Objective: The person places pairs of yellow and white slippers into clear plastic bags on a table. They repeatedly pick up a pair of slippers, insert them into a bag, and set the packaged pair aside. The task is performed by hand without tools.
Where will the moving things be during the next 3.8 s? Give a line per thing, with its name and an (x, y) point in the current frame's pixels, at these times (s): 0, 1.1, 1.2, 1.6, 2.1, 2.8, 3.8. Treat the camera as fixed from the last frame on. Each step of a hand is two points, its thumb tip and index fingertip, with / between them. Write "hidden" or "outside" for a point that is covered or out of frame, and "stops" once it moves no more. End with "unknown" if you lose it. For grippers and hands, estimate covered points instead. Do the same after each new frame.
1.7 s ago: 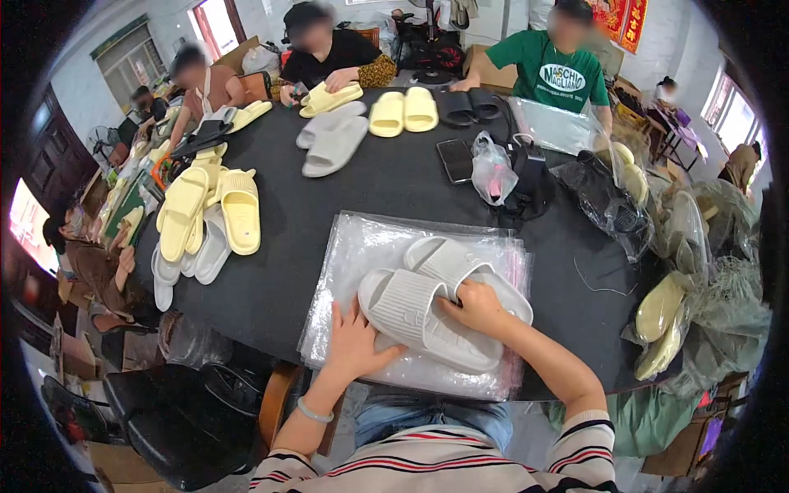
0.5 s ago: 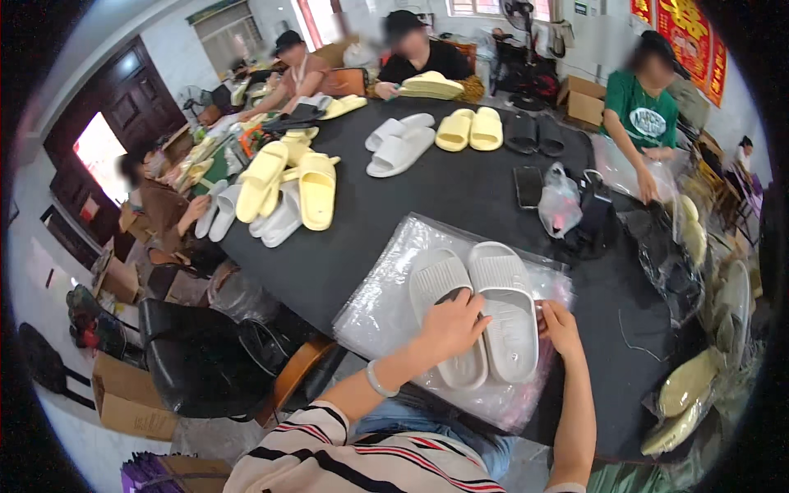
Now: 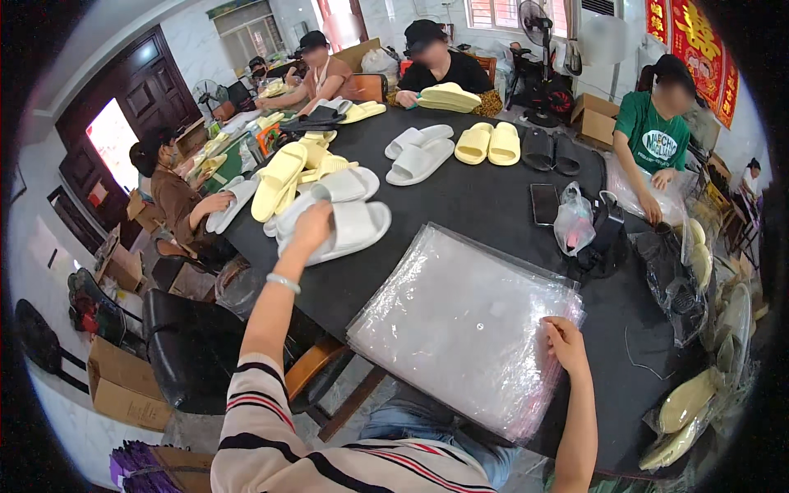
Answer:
pair of white slippers: (335, 217) (322, 200) (316, 195) (305, 180) (300, 188) stops
pair of yellow slippers: (682, 419) (682, 419) (682, 419) (682, 419) (682, 419) (682, 419) (698, 405)
clear plastic bag: (679, 420) (679, 420) (679, 420) (679, 420) (679, 420) (679, 420) (699, 403)
left hand: (330, 224)/(332, 219) (346, 234)/(331, 219) (340, 226)/(325, 213) (318, 206)/(300, 196) (387, 274)/(391, 258) (401, 294)/(404, 269) (407, 298)/(411, 272)
right hand: (549, 326)/(544, 321) (554, 332)/(550, 326) (555, 333)/(551, 327) (553, 336)/(548, 333) (596, 312)/(603, 302) (655, 404)/(689, 393) (716, 408)/(730, 379)

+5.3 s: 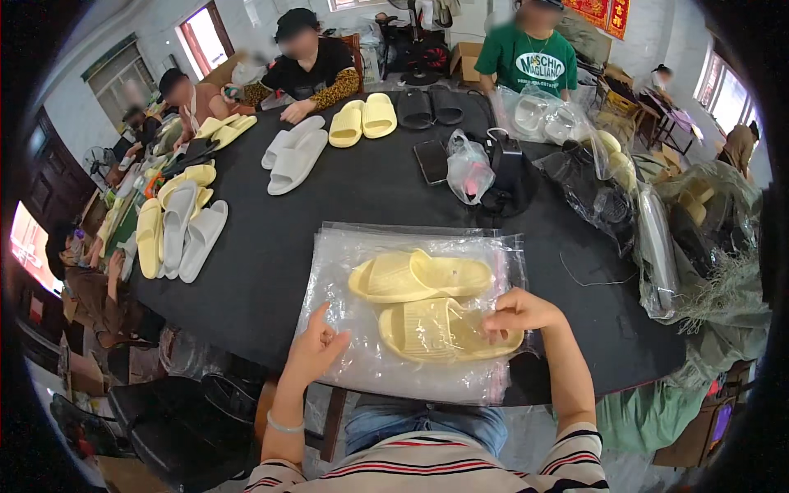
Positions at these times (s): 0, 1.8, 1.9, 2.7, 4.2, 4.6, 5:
pair of yellow slippers: (432, 303) (419, 302) (426, 300) (578, 309) (584, 317) stops
left hand: (339, 336)/(326, 306) (371, 318)/(348, 285) (370, 319)/(347, 285) (351, 266)/(331, 238) (337, 310)/(325, 275) (368, 333)/(360, 303) (369, 334)/(358, 300)
right hand: (493, 318)/(485, 324) (426, 312)/(404, 291) (436, 310)/(415, 290) (544, 328)/(548, 289) (420, 353)/(415, 309) (360, 306)/(349, 276) (382, 289)/(370, 256)

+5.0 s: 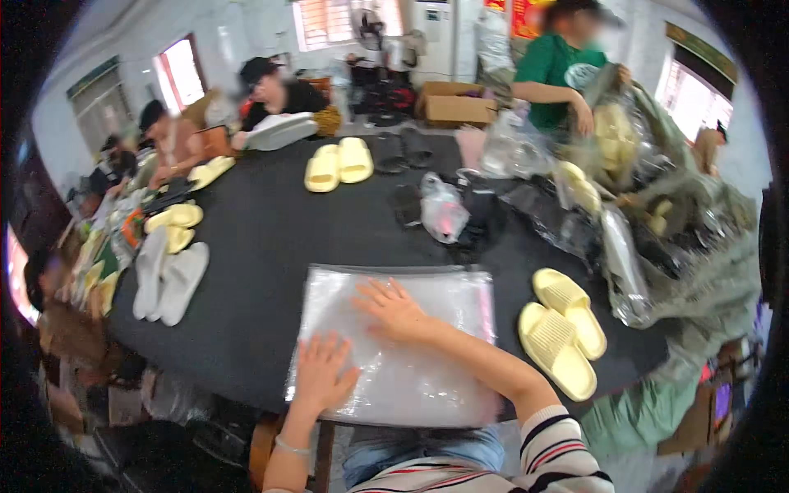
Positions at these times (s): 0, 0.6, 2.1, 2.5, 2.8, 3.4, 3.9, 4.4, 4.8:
pair of yellow slippers: (562, 332) (563, 333) (453, 346) (453, 346) (453, 346) (453, 346) (432, 350) (348, 349) (281, 357)
left hand: (359, 372)/(345, 341) (349, 374)/(337, 343) (340, 370)/(336, 341) (339, 371)/(334, 342) (341, 370)/(337, 340) (334, 372)/(329, 343) (436, 345)/(443, 331) (332, 346)/(335, 342) (265, 352)/(271, 343)
right hand: (368, 329)/(354, 299) (578, 369)/(587, 342) (490, 356)/(480, 354) (524, 388)/(516, 396) (516, 390)/(506, 397) (485, 316)/(476, 307) (480, 324)/(469, 306) (478, 326)/(461, 313) (487, 318)/(477, 312)

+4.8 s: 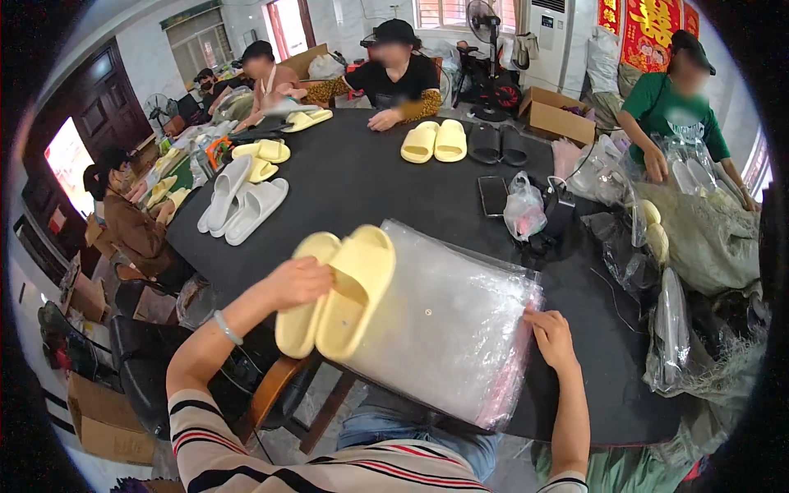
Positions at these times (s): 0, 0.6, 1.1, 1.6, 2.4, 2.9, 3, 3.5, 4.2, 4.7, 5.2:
pair of yellow slippers: (335, 293) (290, 260) (272, 239) (242, 227) stops
pair of white slippers: (669, 329) (669, 329) (669, 329) (669, 329) (669, 329) (667, 320) (668, 325) (685, 283) (451, 325) (451, 324) (434, 311)
clear plastic bag: (669, 335) (669, 335) (669, 335) (669, 335) (669, 335) (669, 325) (671, 332) (677, 276) (438, 320) (445, 322) (447, 319)
left hand: (319, 288)/(328, 282) (298, 287)/(287, 265) (289, 271)/(279, 249) (260, 244)/(247, 229) (368, 317)/(369, 287) (383, 324)/(385, 291) (384, 323)/(386, 291) (384, 326)/(384, 293) (372, 310)/(378, 288) (370, 302)/(375, 280) (358, 287)/(357, 266)
right hand: (533, 326)/(527, 318) (535, 322)/(539, 319) (471, 372)/(463, 344) unknown

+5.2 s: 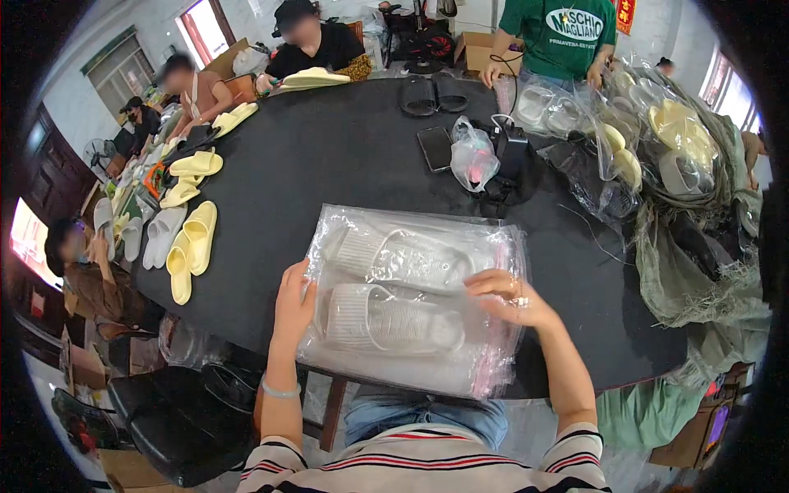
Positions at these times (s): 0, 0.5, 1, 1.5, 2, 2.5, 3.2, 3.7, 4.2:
pair of white slippers: (397, 290) (395, 298) (422, 293) (605, 293) (412, 303) (418, 300) (350, 306) (238, 265) (216, 258)
left hand: (315, 282)/(307, 260) (339, 293)/(338, 269) (342, 292)/(339, 268) (370, 314)/(340, 270) (365, 312)/(339, 270) (335, 318)/(333, 284) (351, 307)/(344, 294) (244, 268)/(236, 253) (238, 291)/(222, 274)
right hand: (483, 314)/(470, 295) (442, 327)/(437, 293) (427, 299)/(424, 281) (620, 314)/(623, 292) (433, 293)/(442, 282) (493, 280)/(487, 270) (484, 297)/(474, 278) (488, 294)/(477, 275) (491, 294)/(479, 277)

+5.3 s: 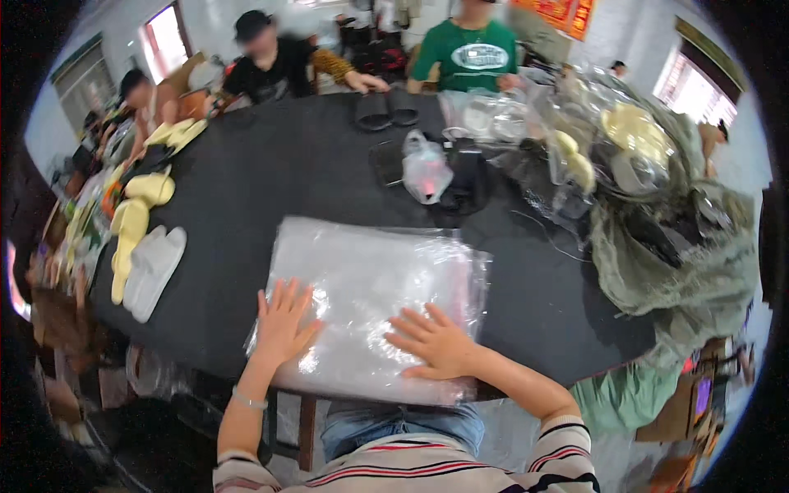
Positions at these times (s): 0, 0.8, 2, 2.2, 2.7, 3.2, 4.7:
pair of yellow slippers: (571, 160) (571, 160) (643, 230) (545, 236) (381, 295) (387, 314) (361, 306)
clear plastic bag: (566, 161) (566, 161) (654, 202) (577, 201) (411, 297) (401, 321) (379, 314)
left hand: (319, 324)/(307, 290) (286, 318)/(269, 290) (294, 318)/(278, 293) (293, 317)/(276, 292) (292, 325)/(281, 295) (286, 323)/(281, 305) (284, 281)/(291, 284)
right hand: (406, 374)/(389, 335) (474, 284)/(495, 250) (668, 87)/(671, 88) (619, 49)/(617, 52) (542, 297)/(537, 295) (500, 339)/(465, 334) (363, 322)/(360, 306)

